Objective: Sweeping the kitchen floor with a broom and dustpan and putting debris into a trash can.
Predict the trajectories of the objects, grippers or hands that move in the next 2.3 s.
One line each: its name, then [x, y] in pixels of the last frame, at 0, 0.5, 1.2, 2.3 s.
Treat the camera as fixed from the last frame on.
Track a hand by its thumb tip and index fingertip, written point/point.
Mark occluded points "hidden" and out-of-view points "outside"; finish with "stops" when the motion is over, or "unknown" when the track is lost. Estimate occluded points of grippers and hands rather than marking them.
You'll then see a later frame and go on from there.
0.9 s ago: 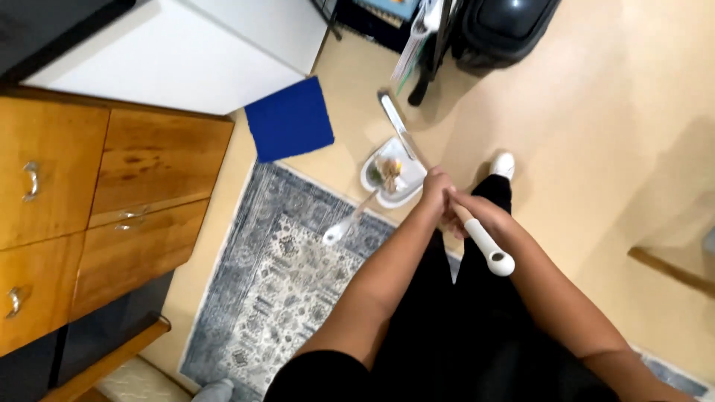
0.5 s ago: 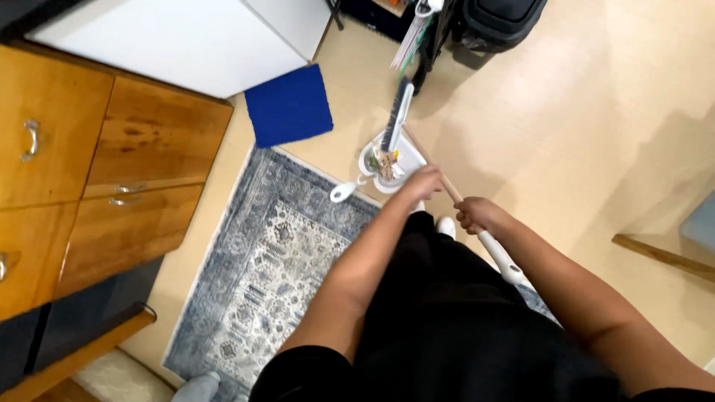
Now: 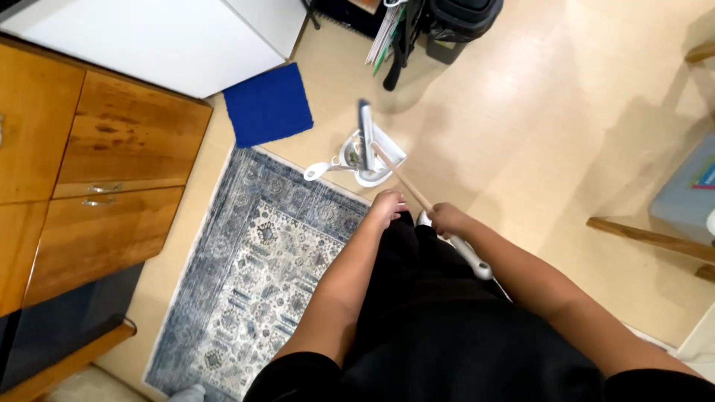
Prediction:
broom with beige and white handle: [403, 181] [400, 173] [393, 166] [400, 163]
white long-handled dustpan: [371, 157] [371, 157] [371, 157] [380, 133]
left hand: [403, 196]/[397, 192] [382, 161]/[383, 158] [384, 154]/[383, 146] [355, 151]/[356, 155]
right hand: [430, 215]/[431, 219] [415, 215]/[417, 218] [391, 217]/[394, 221] [395, 205]/[394, 199]

